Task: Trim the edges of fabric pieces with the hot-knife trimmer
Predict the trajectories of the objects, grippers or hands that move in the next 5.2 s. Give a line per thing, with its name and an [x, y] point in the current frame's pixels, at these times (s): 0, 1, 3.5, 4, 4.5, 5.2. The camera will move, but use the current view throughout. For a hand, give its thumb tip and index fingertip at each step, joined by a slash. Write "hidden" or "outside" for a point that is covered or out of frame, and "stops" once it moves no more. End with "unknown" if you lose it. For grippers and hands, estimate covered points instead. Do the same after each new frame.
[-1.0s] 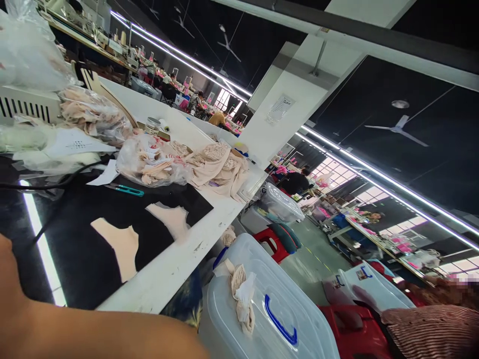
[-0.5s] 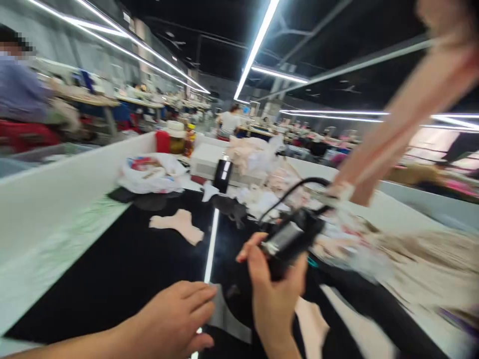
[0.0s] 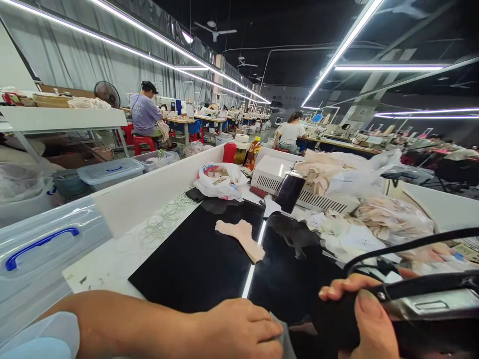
black hot-knife trimmer: [397, 314] [372, 300] hidden hidden [322, 319] hidden
gray sheer fabric piece: [285, 339] [284, 339] outside outside [255, 348] [252, 346]
left hand: outside/[273, 348] outside/[268, 349] outside/[283, 353] [270, 342]/[282, 335] outside/[235, 325] [234, 352]/[233, 330]
right hand: [346, 282]/[403, 274] [330, 274]/[380, 266] unknown

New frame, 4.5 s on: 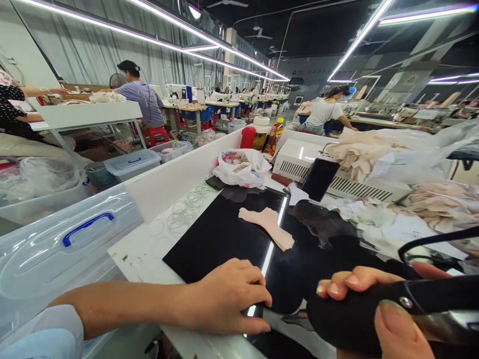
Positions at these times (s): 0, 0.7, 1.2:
left hand: [270, 340]/[268, 308] [269, 333]/[266, 312] [263, 335]/[261, 320]

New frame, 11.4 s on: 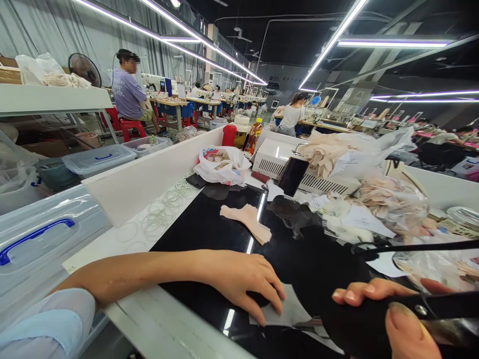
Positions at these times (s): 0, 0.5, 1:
black hot-knife trimmer: hidden [383, 323] [370, 320]
gray sheer fabric piece: [290, 311] [287, 307] [283, 305]

